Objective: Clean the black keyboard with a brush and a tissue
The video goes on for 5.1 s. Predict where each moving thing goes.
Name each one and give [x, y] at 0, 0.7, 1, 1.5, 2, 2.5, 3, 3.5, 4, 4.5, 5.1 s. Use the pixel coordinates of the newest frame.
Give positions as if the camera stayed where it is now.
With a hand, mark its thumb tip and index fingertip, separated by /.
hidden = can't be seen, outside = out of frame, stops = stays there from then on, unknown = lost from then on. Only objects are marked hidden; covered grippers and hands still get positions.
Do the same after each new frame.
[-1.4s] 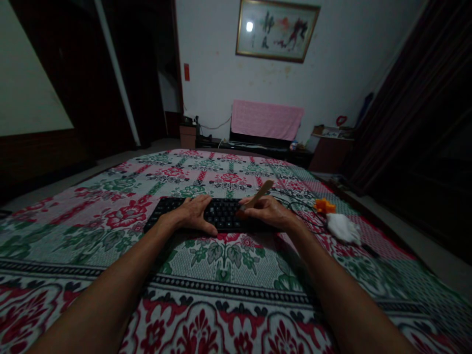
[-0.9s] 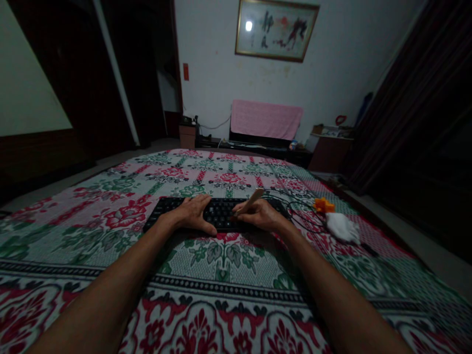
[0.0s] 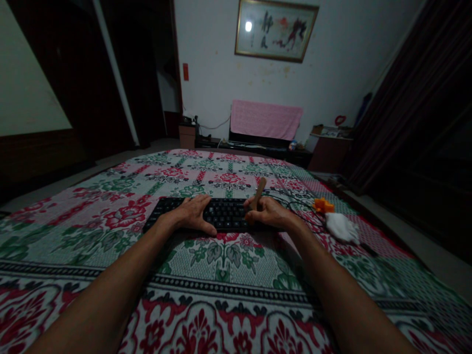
right hand: [250, 215]/[244, 209] [251, 217]/[250, 210] [254, 221]/[251, 215] [249, 213]/[246, 210] [243, 218]/[241, 216] [242, 219]/[240, 217] [244, 216]/[242, 215] [251, 211]/[246, 205] [243, 223]/[237, 218] [247, 221]/[243, 215] [251, 207]/[247, 207]

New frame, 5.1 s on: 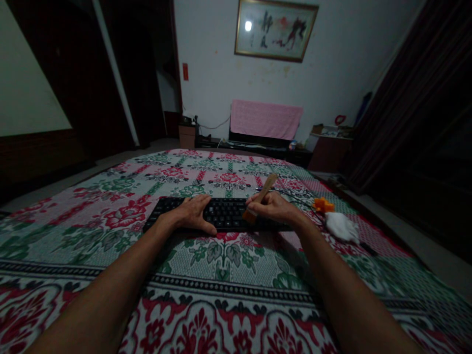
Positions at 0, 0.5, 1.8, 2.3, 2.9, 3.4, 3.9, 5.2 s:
wooden-handled brush: [260, 198] [255, 203] [262, 207] [265, 202] [249, 197] [245, 197] [245, 198] [237, 202]
right hand: [250, 207]/[247, 206] [246, 212]/[244, 211] [257, 218]/[251, 217] [259, 212]/[254, 211] [242, 200]/[238, 199] [240, 200]/[235, 201] [239, 200]/[235, 206] [234, 202]/[230, 207]

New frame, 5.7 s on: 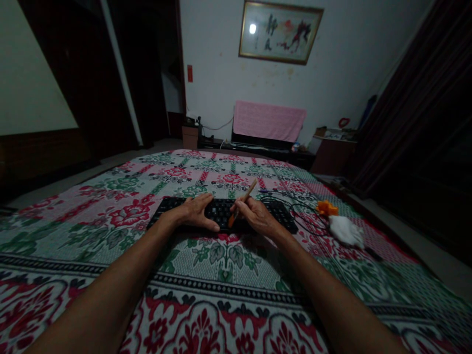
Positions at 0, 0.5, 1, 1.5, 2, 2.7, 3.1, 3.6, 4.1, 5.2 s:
wooden-handled brush: [242, 203] [241, 203] [243, 203] [241, 206] [238, 210] [242, 209] [235, 215] [239, 214] [232, 221] [247, 197]
left hand: [216, 226]/[214, 198] [187, 198]/[186, 205] [183, 197]/[187, 197] [165, 206]/[168, 200] [159, 209]/[166, 201] [161, 211]/[166, 199] [161, 210]/[166, 200] [160, 210]/[166, 199] [160, 210]/[166, 200] [195, 209]/[194, 204]
right hand: [237, 202]/[233, 208] [235, 203]/[231, 209] [238, 202]/[232, 207] [238, 208]/[231, 211] [234, 212]/[229, 217] [237, 216]/[231, 216] [234, 222]/[226, 223] [237, 220]/[231, 221] [231, 227]/[223, 229] [242, 199]/[241, 203]

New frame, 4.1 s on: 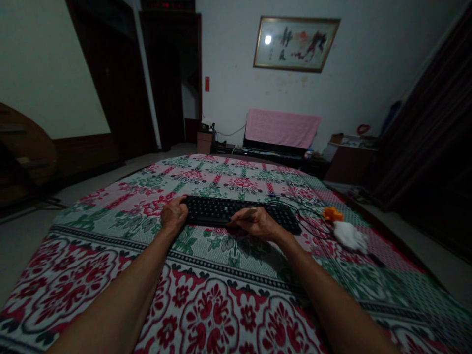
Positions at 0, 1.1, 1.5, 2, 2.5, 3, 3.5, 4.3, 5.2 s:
wooden-handled brush: [242, 217] [256, 198] [249, 202] [250, 201] [250, 201] [249, 200] [247, 202] [243, 210] [244, 202]
left hand: [182, 206]/[186, 197] [210, 207]/[209, 203] stops
right hand: [240, 223]/[234, 224] [251, 200]/[250, 204] [247, 200]/[244, 205] [247, 199]/[244, 206] [246, 198]/[245, 206] [245, 198]/[242, 206] [243, 200]/[239, 206] [242, 202]/[240, 211] [238, 204]/[236, 206]

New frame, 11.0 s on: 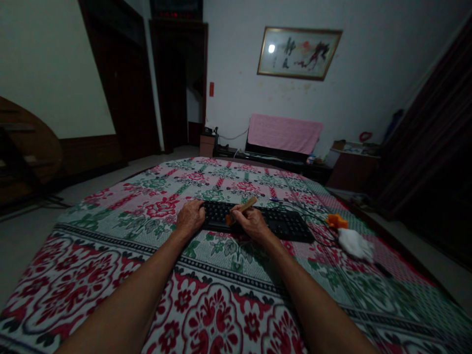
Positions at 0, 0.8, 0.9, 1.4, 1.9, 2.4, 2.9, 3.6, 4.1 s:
wooden-handled brush: [241, 209] [246, 205] [245, 206] [245, 195] [240, 199] [236, 200] [236, 199] [237, 198] [241, 196]
right hand: [235, 211]/[231, 213] [241, 205]/[238, 205] [241, 205]/[236, 207] [244, 191]/[239, 197] [239, 197]/[233, 202] [232, 198]/[228, 199] [232, 199]/[229, 199] [233, 197]/[230, 198] [236, 195]/[233, 198]

